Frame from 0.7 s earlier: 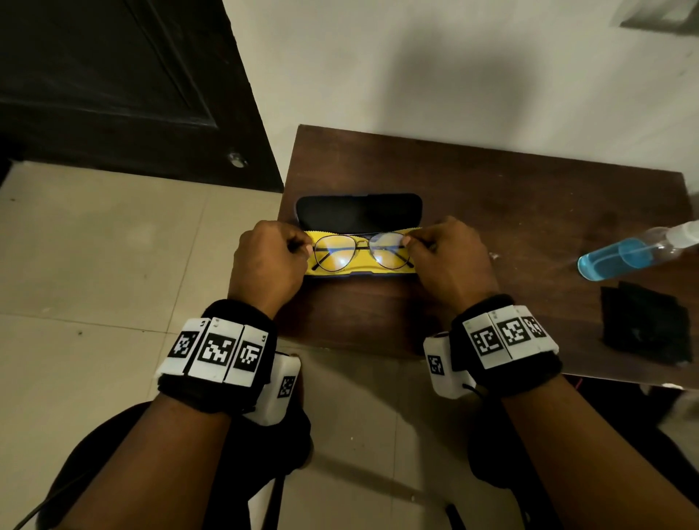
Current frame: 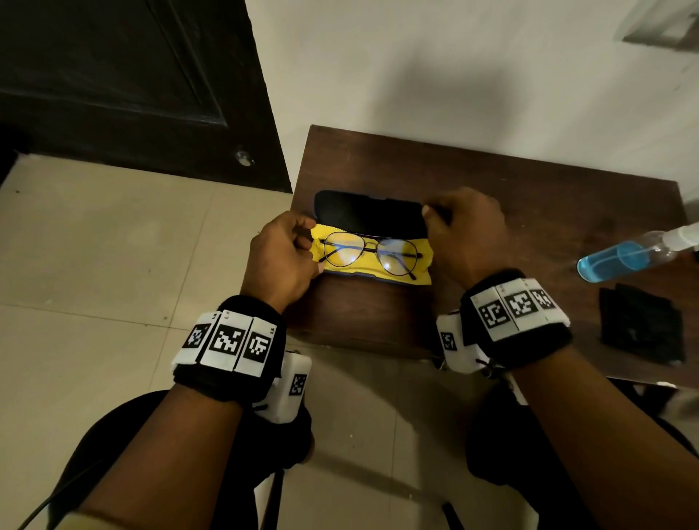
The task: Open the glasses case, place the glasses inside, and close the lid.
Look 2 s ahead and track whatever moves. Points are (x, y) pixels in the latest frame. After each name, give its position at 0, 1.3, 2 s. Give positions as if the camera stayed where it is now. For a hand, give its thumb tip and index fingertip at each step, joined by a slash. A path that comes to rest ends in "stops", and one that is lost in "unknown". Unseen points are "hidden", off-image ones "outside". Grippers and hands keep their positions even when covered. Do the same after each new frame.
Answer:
blue glasses case: (372, 237) (376, 249) (382, 249)
left hand: (326, 266)/(315, 228) (343, 264)/(335, 221) (346, 270)/(348, 235)
right hand: (428, 206)/(421, 205) (416, 275)/(406, 227) (414, 278)/(410, 248)

